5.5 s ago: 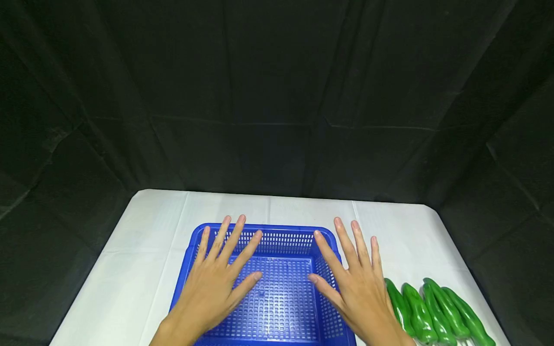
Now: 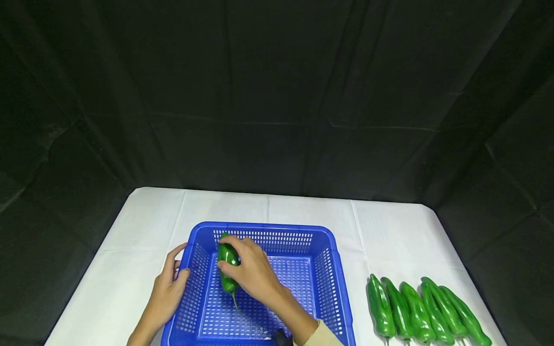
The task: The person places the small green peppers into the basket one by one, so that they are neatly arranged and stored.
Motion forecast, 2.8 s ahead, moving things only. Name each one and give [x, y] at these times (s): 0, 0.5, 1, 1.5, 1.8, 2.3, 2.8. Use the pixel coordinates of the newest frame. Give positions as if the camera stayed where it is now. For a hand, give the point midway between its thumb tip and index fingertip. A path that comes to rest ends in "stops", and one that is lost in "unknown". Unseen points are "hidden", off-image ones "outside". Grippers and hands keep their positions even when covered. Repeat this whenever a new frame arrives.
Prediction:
small green pepper: [228, 263] [222, 274] [221, 276] [210, 281] [213, 281] [217, 278] [217, 278]
right hand: [232, 247] [225, 257] [226, 258] [226, 264] [225, 263] [232, 255] [251, 237]

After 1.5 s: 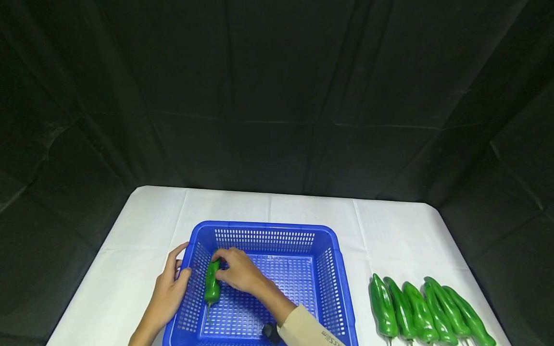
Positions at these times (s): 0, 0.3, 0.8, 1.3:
right hand: [228, 263] [227, 263] [234, 254] [252, 236]

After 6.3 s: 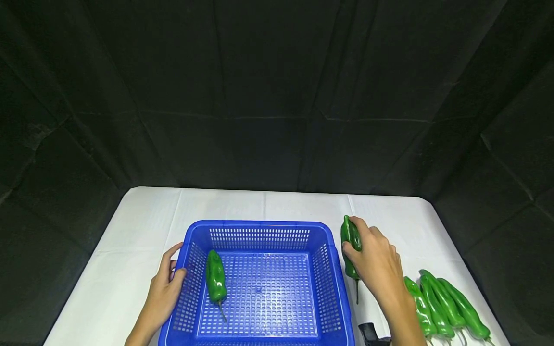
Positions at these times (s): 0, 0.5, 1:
small green pepper: [351, 247] [320, 240] [289, 236]
right hand: [355, 227] [324, 220] [292, 217]

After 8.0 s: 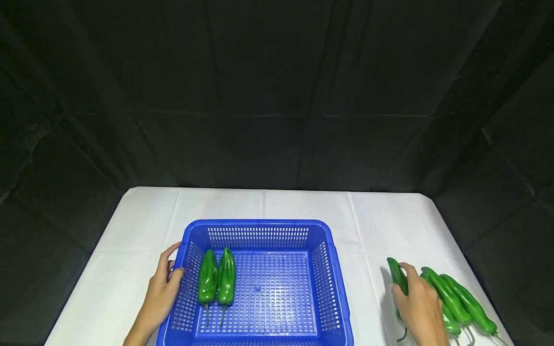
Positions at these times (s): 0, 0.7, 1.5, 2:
small green pepper: [400, 287] [387, 257] [337, 246] [302, 254]
right hand: [402, 269] [390, 239] [340, 226] [307, 234]

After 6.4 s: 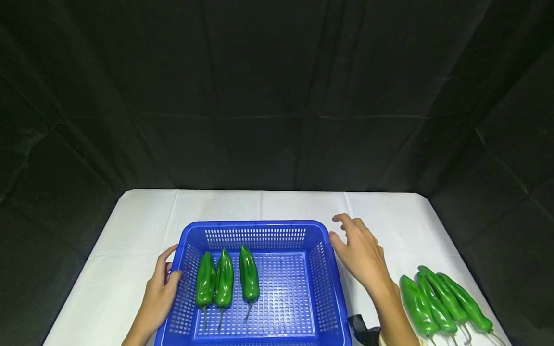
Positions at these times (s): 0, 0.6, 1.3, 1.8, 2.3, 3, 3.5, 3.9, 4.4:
small green pepper: [417, 306] [417, 306] [414, 305] [411, 305] [411, 307] [411, 303] [410, 294] [406, 283] [394, 270]
right hand: [340, 222] [397, 253] [414, 281] [411, 289] [412, 291] [412, 286] [411, 275] [407, 265] [396, 253]

